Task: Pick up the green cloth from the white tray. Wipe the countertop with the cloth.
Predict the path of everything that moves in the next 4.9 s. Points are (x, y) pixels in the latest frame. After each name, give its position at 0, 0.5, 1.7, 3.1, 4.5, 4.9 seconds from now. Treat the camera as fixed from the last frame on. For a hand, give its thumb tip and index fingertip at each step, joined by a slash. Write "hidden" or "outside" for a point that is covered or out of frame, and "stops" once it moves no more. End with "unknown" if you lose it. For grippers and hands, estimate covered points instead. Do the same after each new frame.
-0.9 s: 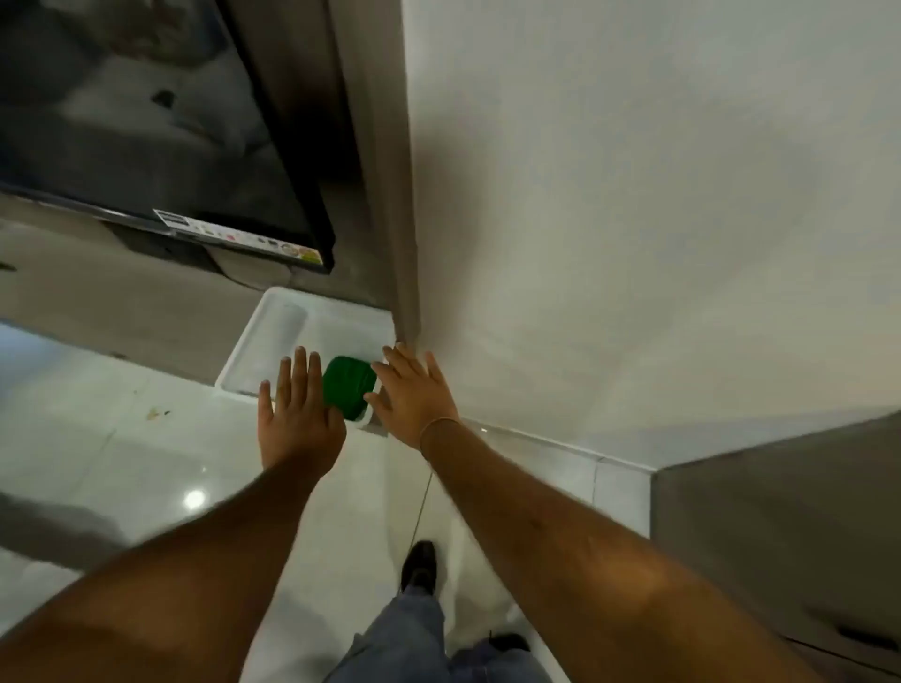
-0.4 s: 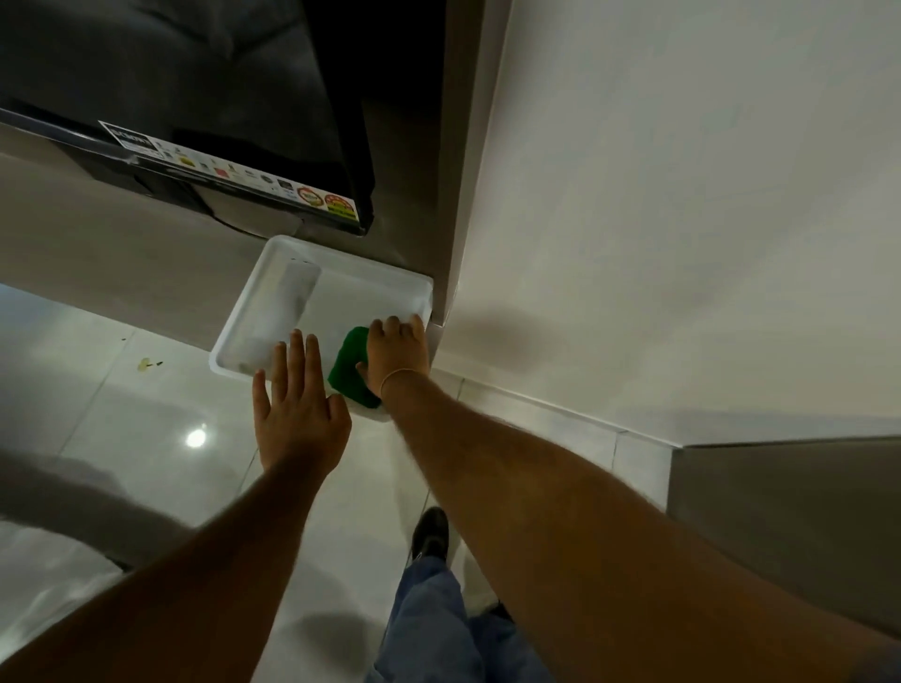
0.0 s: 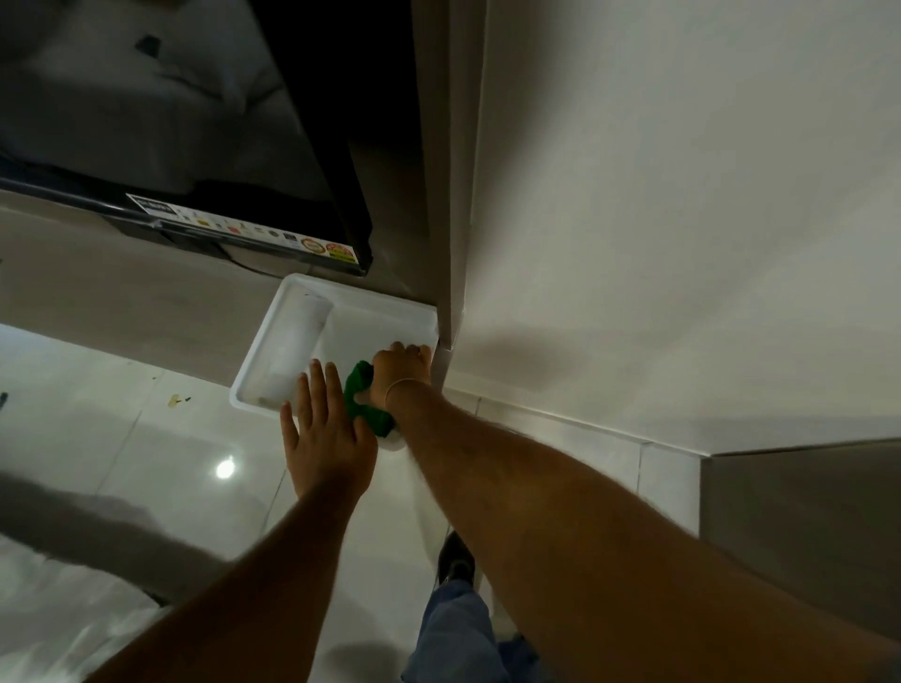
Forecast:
green cloth: (369, 399) (499, 374) outside outside outside outside
left hand: (354, 409)/(324, 365) (484, 398)/(471, 336) outside outside outside outside
right hand: (355, 392)/(381, 378) (485, 398)/(507, 333) outside outside outside outside

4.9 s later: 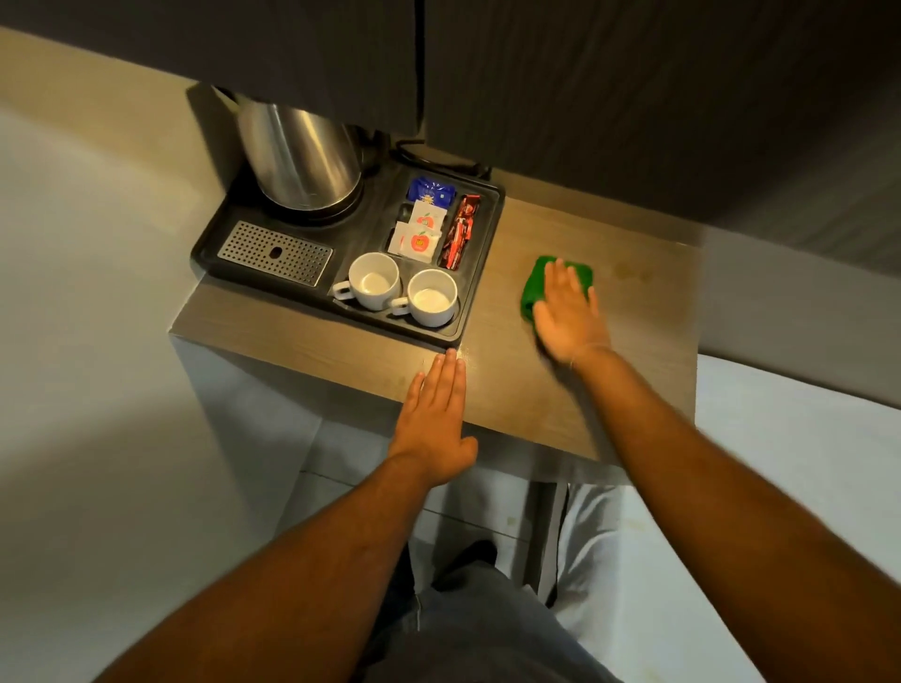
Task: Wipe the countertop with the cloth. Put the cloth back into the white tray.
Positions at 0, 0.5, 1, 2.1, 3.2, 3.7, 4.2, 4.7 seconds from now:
green cloth: (556, 289) (570, 342) (562, 304) (684, 276) (527, 315) (528, 437) (434, 364) outside
left hand: (468, 439)/(458, 361) (471, 415)/(465, 359) (488, 427)/(481, 366) (514, 422)/(488, 357) (518, 410)/(465, 338) (502, 391)/(479, 338) (381, 416)/(351, 365) outside
right hand: (539, 297)/(552, 262) (535, 360)/(563, 321) (528, 318)/(552, 274) (654, 285)/(685, 260) (511, 346)/(509, 296) (534, 483)/(508, 416) (443, 397)/(422, 338) outside

